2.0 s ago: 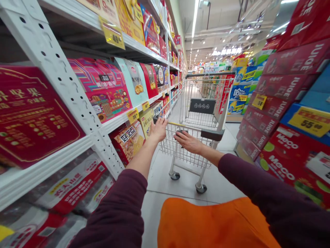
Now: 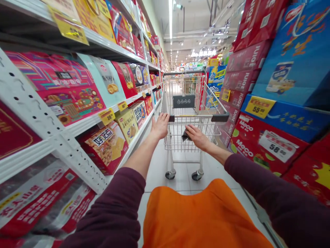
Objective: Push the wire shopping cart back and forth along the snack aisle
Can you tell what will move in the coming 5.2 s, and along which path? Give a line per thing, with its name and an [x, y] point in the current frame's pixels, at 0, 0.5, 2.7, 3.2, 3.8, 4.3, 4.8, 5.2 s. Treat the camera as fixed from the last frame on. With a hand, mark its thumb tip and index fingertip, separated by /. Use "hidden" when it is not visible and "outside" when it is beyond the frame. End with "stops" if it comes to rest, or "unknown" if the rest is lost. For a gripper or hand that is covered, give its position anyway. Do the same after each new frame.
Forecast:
wire shopping cart: [188, 121] [200, 118] [195, 119] [194, 119] [196, 117] [196, 116] stops
dark gray cloth: [187, 133] [185, 121] [192, 123] [192, 128] [192, 129] [200, 127] [209, 126] [219, 120]
left hand: [164, 127]/[170, 115] [173, 124]/[178, 113] unknown
right hand: [191, 136]/[185, 133] [186, 128]/[180, 122] [191, 126]/[184, 124] [192, 130]/[186, 129] [192, 133]/[187, 129] [199, 132]/[194, 127] [209, 129]/[204, 124] [222, 122]/[216, 115]

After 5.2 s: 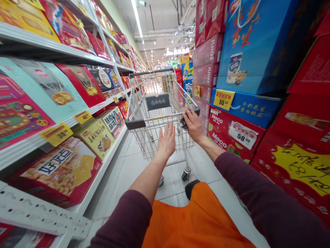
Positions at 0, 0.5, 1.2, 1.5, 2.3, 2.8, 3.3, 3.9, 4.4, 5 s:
dark gray cloth: [185, 121] [192, 130] [184, 125] [175, 129] [169, 136] [155, 131] [146, 133] [140, 129] [143, 135] [153, 131]
left hand: [170, 140]/[174, 127] [172, 142]/[176, 130] [167, 141]/[170, 128] [164, 144]/[167, 130] [153, 149]/[155, 135] [145, 150]/[147, 135] [141, 152]/[141, 137] [138, 151]/[137, 136] [137, 151]/[137, 137] [144, 148]/[144, 133]
right hand: [188, 123]/[181, 117] [196, 131]/[189, 123] [190, 127]/[184, 117] [180, 130]/[173, 121] [170, 141]/[162, 139] [156, 137]/[148, 135] [147, 136]/[139, 135] [141, 134]/[134, 133] [145, 140]/[139, 139] [153, 138]/[148, 136]

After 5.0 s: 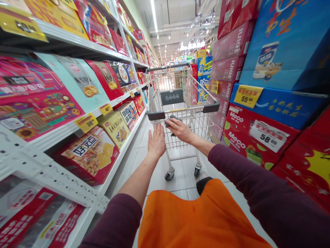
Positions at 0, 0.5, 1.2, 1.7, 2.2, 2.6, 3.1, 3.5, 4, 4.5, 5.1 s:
wire shopping cart: [178, 115] [178, 116] [178, 114] [178, 114] [179, 114] [179, 112] [179, 112] [177, 113] [176, 113] [174, 114] [170, 115]
dark gray cloth: [171, 124] [180, 128] [188, 124] [193, 128] [199, 121] [201, 112] [199, 122] [186, 121] [173, 111] [185, 108] [183, 112]
left hand: [162, 139]/[162, 125] [170, 141]/[171, 128] [175, 137]/[176, 123] [179, 139]/[181, 126] [184, 136]/[186, 121] [187, 133]/[188, 119] [183, 134]/[184, 120] [175, 131]/[177, 118] [165, 125]/[165, 111] [164, 126]/[163, 110] [156, 130]/[156, 113]
right hand: [171, 130]/[166, 128] [178, 133]/[174, 132] [189, 130]/[183, 128] [194, 133]/[188, 131] [199, 127]/[193, 125] [203, 115]/[196, 111] [203, 124]/[195, 121] [185, 126]/[179, 124] [173, 115]/[167, 111] [189, 110]/[180, 107] [189, 114]/[185, 111]

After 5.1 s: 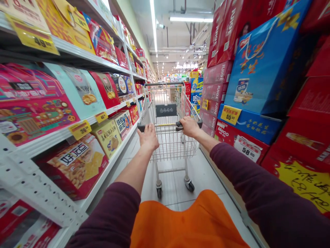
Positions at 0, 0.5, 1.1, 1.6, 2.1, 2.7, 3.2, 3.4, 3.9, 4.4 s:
wire shopping cart: [168, 127] [165, 126] [158, 130] [154, 129] [150, 129] [151, 131] [149, 134] [148, 135] [150, 135] [148, 138]
dark gray cloth: [179, 125] [171, 129] [159, 134] [153, 133] [154, 126] [137, 133] [112, 140] [110, 139] [113, 137] [144, 122]
left hand: [154, 140]/[155, 124] [143, 141]/[144, 127] [154, 135]/[153, 124] [138, 143]/[141, 131] [152, 131]/[148, 128] [131, 138]/[133, 141] [97, 146]/[104, 146] [89, 148]/[96, 148] [96, 145]/[93, 134] [108, 142]/[105, 135]
right hand: [184, 127]/[180, 125] [175, 132]/[172, 129] [159, 139]/[154, 131] [152, 138]/[149, 133] [152, 125]/[153, 127] [134, 131]/[137, 133] [108, 140]/[113, 139] [108, 141]/[112, 139] [112, 137]/[110, 132] [144, 125]/[142, 120]

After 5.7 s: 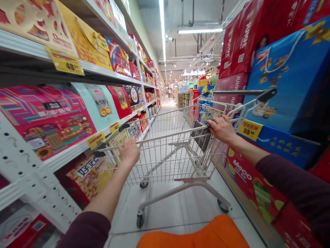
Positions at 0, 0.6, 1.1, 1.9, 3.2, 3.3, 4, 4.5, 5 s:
dark gray cloth: [210, 125] [209, 126] [213, 123] [205, 126] [194, 129] [190, 129] [163, 138] [153, 140] [156, 141]
left hand: [137, 148]/[137, 139] [178, 146]/[176, 132] [178, 146]/[176, 130] [180, 148]/[178, 131] [195, 134]/[196, 124] [189, 135]/[190, 126] [163, 141]/[164, 134] [152, 142]/[154, 136] [152, 143]/[155, 137]
right hand: [209, 127]/[207, 122] [209, 130]/[204, 124] [216, 126]/[209, 121] [207, 131]/[200, 124] [200, 135]/[198, 123] [201, 137]/[199, 124] [186, 141]/[181, 131] [175, 144]/[170, 133] [172, 145]/[166, 136]

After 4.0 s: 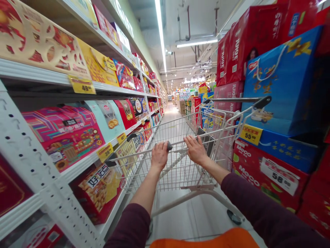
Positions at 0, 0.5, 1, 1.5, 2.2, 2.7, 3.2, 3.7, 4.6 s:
dark gray cloth: [167, 146] [158, 149] [160, 149] [160, 151] [151, 154] [143, 158] [130, 160] [122, 162] [149, 154]
left hand: [167, 149]/[168, 142] [157, 151]/[159, 144] [157, 152]/[159, 146] [157, 153]/[159, 147] [148, 157]/[150, 150] [140, 161]/[142, 154] [128, 163]/[130, 156] [120, 166]/[122, 160] [147, 158]/[149, 150]
right hand: [188, 149]/[183, 139] [178, 152]/[173, 142] [176, 153]/[170, 144] [169, 157]/[164, 147] [160, 159]/[155, 150] [157, 163]/[152, 152] [151, 164]/[147, 154] [142, 167]/[138, 156] [155, 161]/[152, 150]

